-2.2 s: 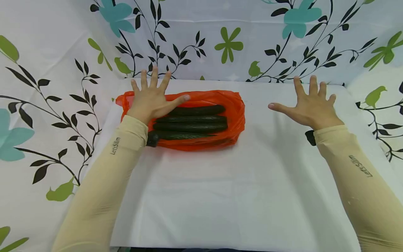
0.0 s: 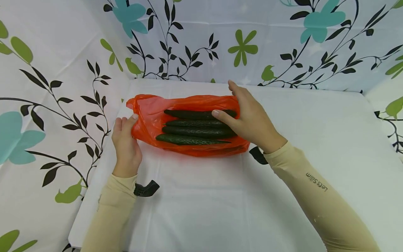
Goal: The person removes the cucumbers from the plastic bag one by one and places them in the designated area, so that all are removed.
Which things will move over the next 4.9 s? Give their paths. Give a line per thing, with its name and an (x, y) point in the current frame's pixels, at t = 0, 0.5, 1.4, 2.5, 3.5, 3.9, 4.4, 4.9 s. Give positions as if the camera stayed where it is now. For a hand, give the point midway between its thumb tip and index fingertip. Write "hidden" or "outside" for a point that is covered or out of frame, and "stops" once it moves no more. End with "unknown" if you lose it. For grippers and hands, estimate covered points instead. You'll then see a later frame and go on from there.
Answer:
long tapered cucumber: (191, 141) (191, 141) (191, 141) (191, 143) (192, 142) (191, 136) (188, 124) (222, 83)
left hand: (124, 116) (146, 124) (149, 134) (151, 135) stops
right hand: (218, 97) (199, 110) (193, 135) (193, 143) (194, 143) (194, 138) (193, 130) (216, 106)

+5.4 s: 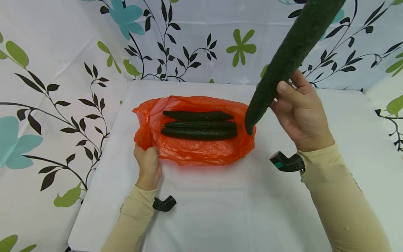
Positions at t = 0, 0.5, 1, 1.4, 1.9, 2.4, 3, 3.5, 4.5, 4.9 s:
long tapered cucumber: (290, 55) (332, 47) (319, 75) (315, 99) (310, 113) (309, 117) stops
right hand: (274, 73) (313, 68) (320, 82) (313, 100) (305, 115) (302, 118) (300, 120) (297, 120) (281, 106) (258, 107)

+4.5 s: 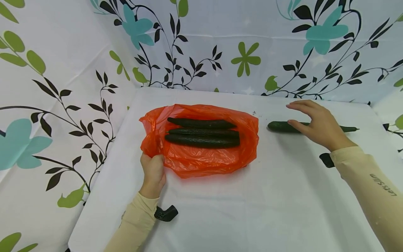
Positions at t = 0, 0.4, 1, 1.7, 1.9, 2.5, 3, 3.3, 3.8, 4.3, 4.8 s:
right hand: (284, 116) (260, 116) (217, 117) (189, 119) (189, 122) (192, 133) (194, 142) (195, 145) (201, 144) stops

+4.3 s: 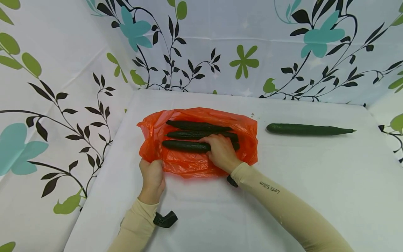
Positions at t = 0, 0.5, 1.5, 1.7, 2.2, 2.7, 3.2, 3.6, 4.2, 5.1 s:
smooth dark cucumber: (200, 146) (196, 146) (191, 121) (205, 108) (243, 81) (280, 72) (294, 95) (303, 116) (305, 131) (310, 139)
right hand: (200, 146) (198, 146) (202, 135) (210, 127) (235, 108) (268, 101) (293, 113) (307, 124) (310, 133) (311, 141)

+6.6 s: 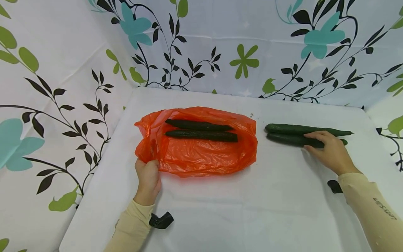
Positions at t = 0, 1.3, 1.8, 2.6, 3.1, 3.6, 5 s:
right hand: (301, 141) (234, 121) (209, 128) (184, 142) (194, 135) (201, 135) (205, 137)

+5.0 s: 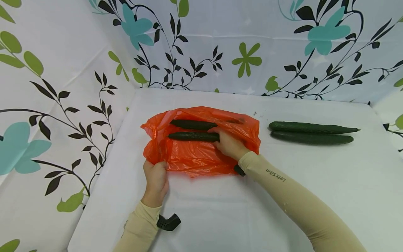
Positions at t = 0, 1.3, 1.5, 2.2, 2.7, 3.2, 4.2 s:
slender bumpy cucumber: (203, 137) (199, 137) (197, 139) (197, 142) (200, 141) (198, 136) (249, 98)
right hand: (208, 137) (207, 138) (206, 140) (208, 143) (211, 143) (210, 140) (243, 122)

